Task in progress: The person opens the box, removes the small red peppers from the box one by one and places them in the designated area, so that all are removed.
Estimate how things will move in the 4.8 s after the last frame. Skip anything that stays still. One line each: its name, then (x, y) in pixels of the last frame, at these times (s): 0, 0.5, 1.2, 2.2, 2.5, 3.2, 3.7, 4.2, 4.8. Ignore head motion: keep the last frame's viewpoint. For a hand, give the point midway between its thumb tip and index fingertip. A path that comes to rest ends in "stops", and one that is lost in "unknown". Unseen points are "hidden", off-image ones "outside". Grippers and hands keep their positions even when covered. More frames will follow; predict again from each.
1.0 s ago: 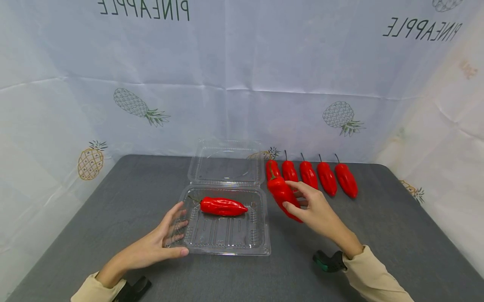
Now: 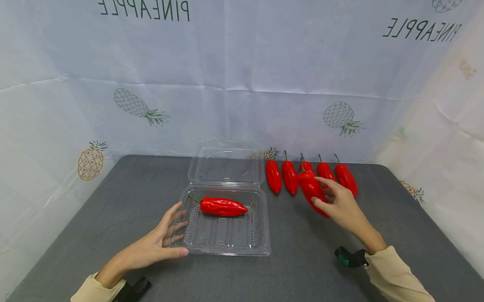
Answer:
small red pepper: (314, 193) (326, 190) (340, 184) (361, 178) (365, 177) (366, 179) stops
right hand: (317, 191) (328, 186) (343, 181) (367, 175) (370, 174) (373, 178) (373, 182) stops

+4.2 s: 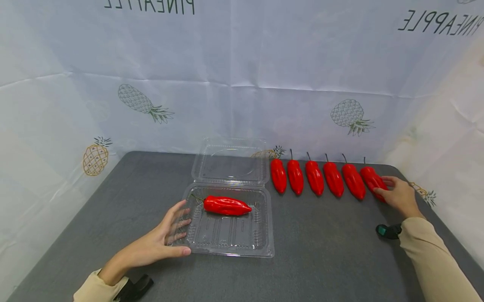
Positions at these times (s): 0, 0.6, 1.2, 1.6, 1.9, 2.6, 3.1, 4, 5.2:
right hand: (384, 185) (385, 182) (379, 179) (372, 177) (365, 177) (343, 175) (324, 177) (287, 189) (243, 202)

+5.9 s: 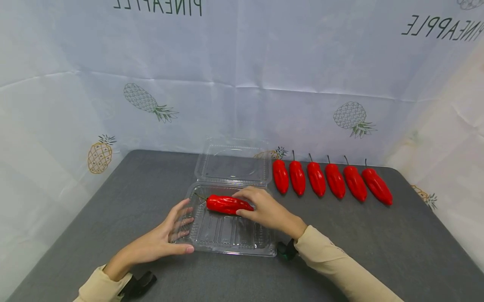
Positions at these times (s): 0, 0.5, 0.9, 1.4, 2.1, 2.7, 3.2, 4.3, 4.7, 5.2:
small red pepper: (230, 206) (230, 206) (228, 211) (229, 217) (230, 217) (231, 208) (236, 199) (261, 194) (274, 194) (293, 195)
right hand: (233, 207) (230, 211) (231, 214) (232, 217) (231, 217) (231, 209) (235, 200) (261, 195) (275, 194) (295, 196)

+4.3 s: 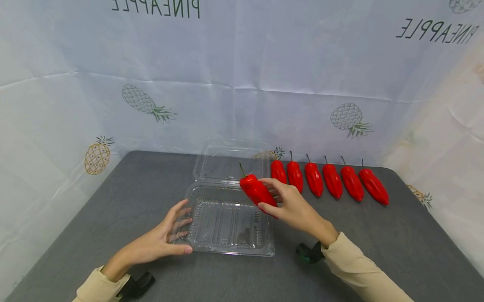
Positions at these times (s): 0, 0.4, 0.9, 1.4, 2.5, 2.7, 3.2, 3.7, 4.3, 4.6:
small red pepper: (259, 194) (272, 195) (291, 195) (305, 192) (353, 185) (363, 184) (379, 183) (394, 180) (394, 182) (394, 184)
right hand: (259, 195) (272, 194) (292, 196) (307, 192) (357, 184) (367, 183) (384, 181) (401, 181) (404, 184) (404, 187)

